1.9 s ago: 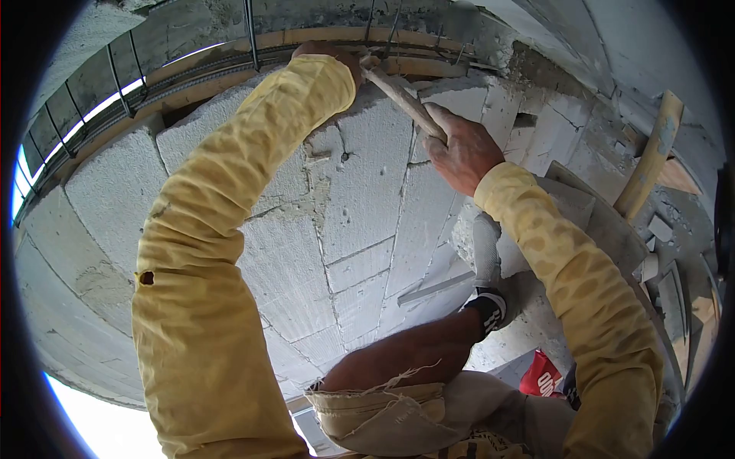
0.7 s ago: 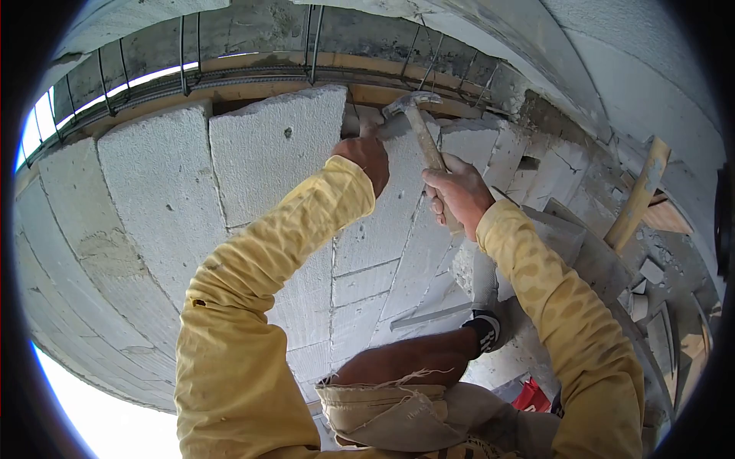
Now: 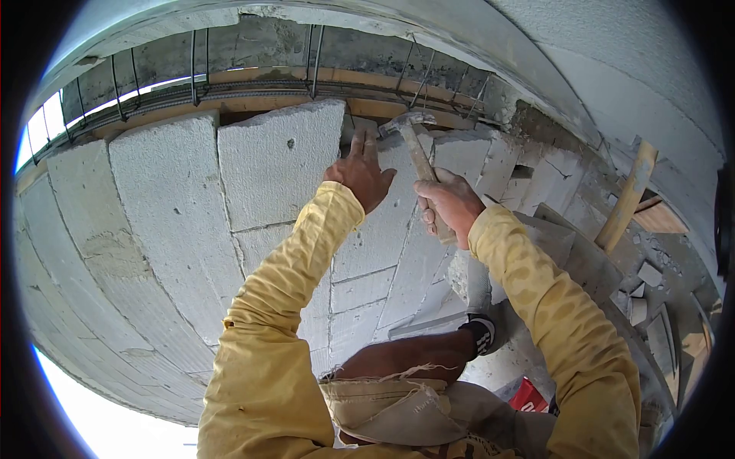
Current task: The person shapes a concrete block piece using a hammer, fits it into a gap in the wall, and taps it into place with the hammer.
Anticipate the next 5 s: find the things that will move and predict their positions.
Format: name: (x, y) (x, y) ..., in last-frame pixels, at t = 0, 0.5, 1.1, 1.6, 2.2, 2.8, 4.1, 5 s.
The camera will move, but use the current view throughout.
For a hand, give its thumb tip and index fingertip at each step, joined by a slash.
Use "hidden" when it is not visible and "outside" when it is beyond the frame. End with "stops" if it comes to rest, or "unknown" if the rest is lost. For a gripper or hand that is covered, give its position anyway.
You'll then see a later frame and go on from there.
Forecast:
claw hammer with wooden handle: (420, 162) (419, 161) (425, 160) (427, 163) (427, 163) (425, 161) (450, 211) (414, 123)
left hand: (391, 175)/(363, 137) (397, 159)/(353, 149) (384, 151)/(372, 146) (390, 86)/(402, 78) (377, 108)/(372, 101) (371, 111)/(366, 95) (373, 115)/(369, 93) (373, 118)/(367, 90)
right hand: (418, 186)/(420, 191) (420, 189)/(422, 192) (427, 187)/(427, 190) (426, 188)/(429, 191) (428, 189)/(432, 192) (428, 190)/(432, 191) (473, 250)/(485, 237) (419, 169)/(439, 133)

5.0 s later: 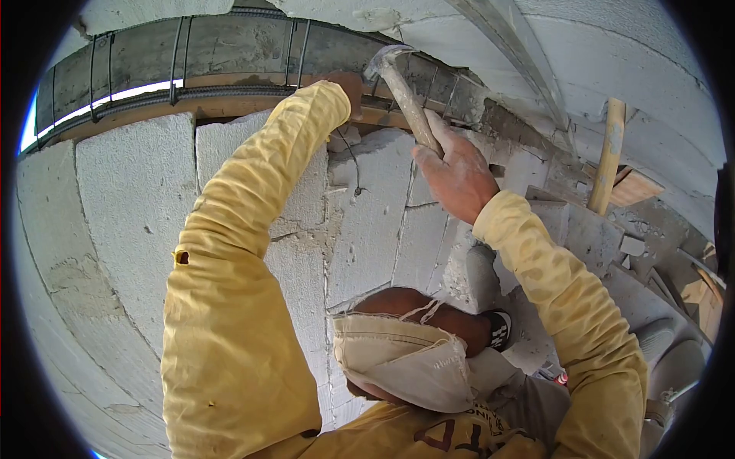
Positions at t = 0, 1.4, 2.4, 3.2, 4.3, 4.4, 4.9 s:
claw hammer with wooden handle: (410, 108) (413, 114) (405, 122) (419, 114) (404, 125) stops
left hand: (356, 120)/(347, 94) (352, 126)/(347, 97) (347, 129)/(341, 108) (346, 132)/(337, 113) (358, 111)/(361, 58) (356, 104)/(357, 54) (336, 134)/(334, 111)
right hand: (423, 150)/(433, 118) (423, 161)/(430, 127) (423, 163)/(430, 123) (428, 163)/(437, 131) (423, 168)/(426, 140) stops

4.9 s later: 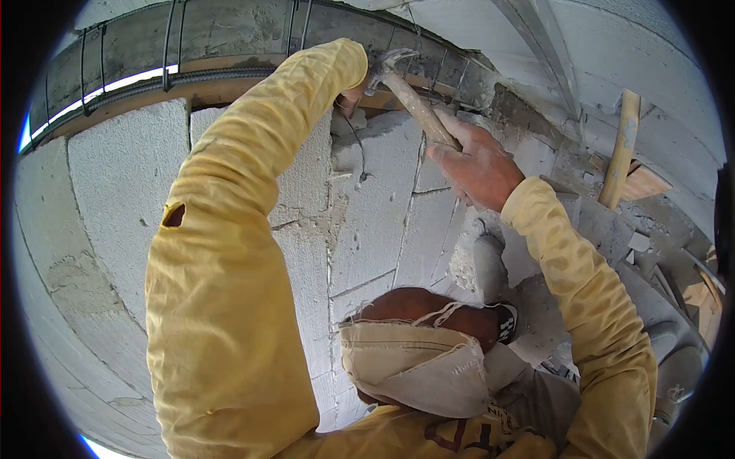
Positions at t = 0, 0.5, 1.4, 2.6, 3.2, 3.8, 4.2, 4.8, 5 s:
claw hammer with wooden handle: (416, 107) (415, 107) (408, 154) (381, 107) (386, 104) (387, 106) (387, 106) (408, 113) (412, 106)
right hand: (437, 152)/(440, 121) (432, 152)/(433, 127) (430, 182)/(432, 163) (350, 102)/(358, 105) (358, 99)/(355, 104) (360, 103)/(359, 106) (357, 100)/(359, 102) (378, 104)/(394, 110) (396, 102)/(416, 86)

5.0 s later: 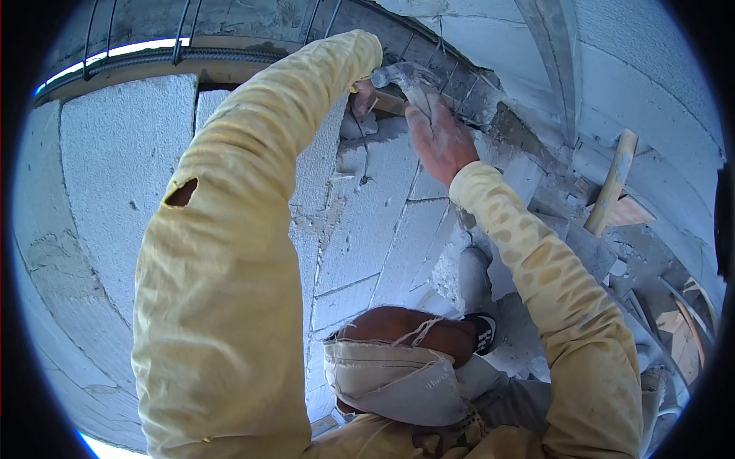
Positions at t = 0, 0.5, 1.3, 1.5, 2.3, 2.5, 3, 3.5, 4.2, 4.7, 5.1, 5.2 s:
claw hammer with wooden handle: (425, 117) (420, 117) (437, 117) (433, 141) (437, 114) (429, 124) (445, 116) (422, 128) (433, 127) (428, 129) (408, 140) (411, 137)
right hand: (411, 112)/(431, 98) (427, 127)/(430, 95) (427, 129)/(440, 90) (418, 139)/(441, 102) (435, 131)/(442, 84) (433, 136)/(440, 89) (437, 134)/(445, 85) (425, 145)/(429, 101) (422, 142)/(436, 98) (417, 147)/(431, 102) (410, 158)/(413, 113) (410, 157)/(412, 112)

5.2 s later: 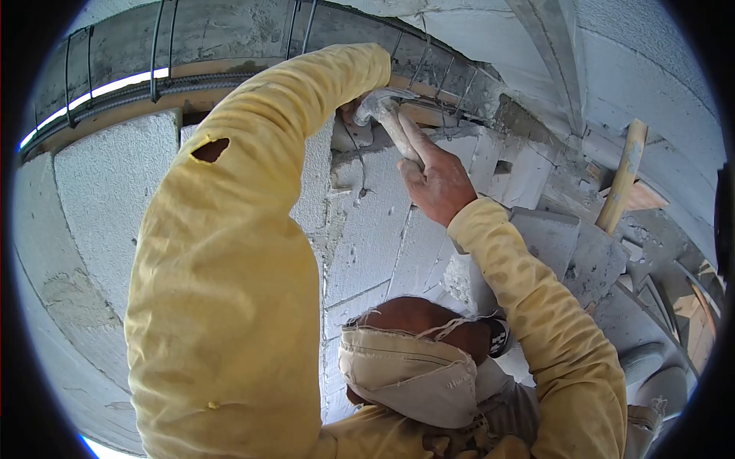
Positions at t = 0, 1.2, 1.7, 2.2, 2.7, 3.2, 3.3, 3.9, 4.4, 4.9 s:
claw hammer with wooden handle: (405, 147) (489, 209) hidden hidden hidden hidden hidden hidden hidden hidden
left hand: (379, 122)/(363, 122) (389, 203)/(371, 154) (401, 202)/(374, 157) (319, 230)/(281, 179) (257, 156)/(197, 129) (289, 144)/(229, 114) (280, 143)/(228, 99) (282, 144)/(232, 94) (286, 140)/(223, 87) (289, 148)/(225, 101)
right hand: (405, 168)/(404, 120) (524, 208)/(508, 201) (600, 329)/(593, 312) (596, 327)/(596, 317) (593, 323)/(594, 314) (596, 330)/(598, 320) (596, 331)/(599, 321) (597, 328)/(600, 319) stops

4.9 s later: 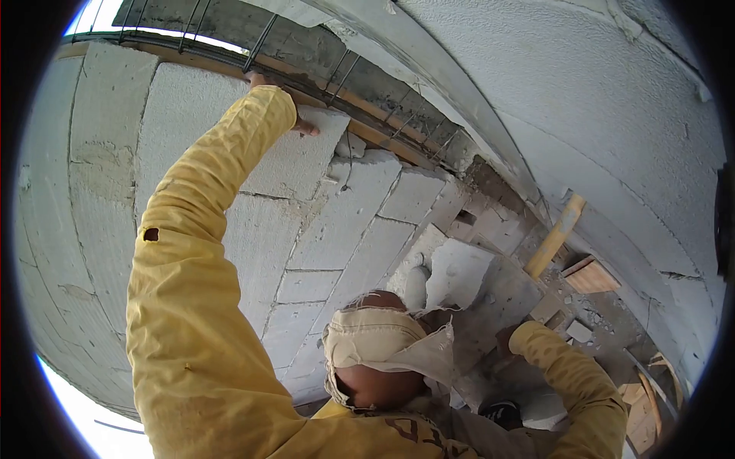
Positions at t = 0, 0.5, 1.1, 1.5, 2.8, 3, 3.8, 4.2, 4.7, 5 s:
claw hammer with wooden handle: hidden hidden hidden hidden (479, 290) (469, 254) (496, 322) (506, 343) (506, 343) hidden
small grey concrete block chunk: hidden hidden hidden hidden hidden hidden (456, 358) (440, 308) (402, 202) (308, 86)
left hand: (315, 137)/(287, 94) (311, 134)/(289, 89) (316, 131)/(294, 97) (396, 271)/(390, 236) (434, 290)/(432, 250) (435, 290)/(433, 250) (405, 296)/(398, 295) (371, 310)/(376, 318) (301, 289)/(319, 257) (308, 261)/(327, 243)
right hand: (514, 356)/(517, 350) (515, 356)/(518, 350) (512, 362)/(514, 354) (512, 369)/(518, 361) (492, 307)/(505, 289) (475, 285)/(488, 268) (502, 341)/(511, 330) (453, 366)/(458, 355) (405, 221)/(410, 202) (322, 97)/(326, 79)

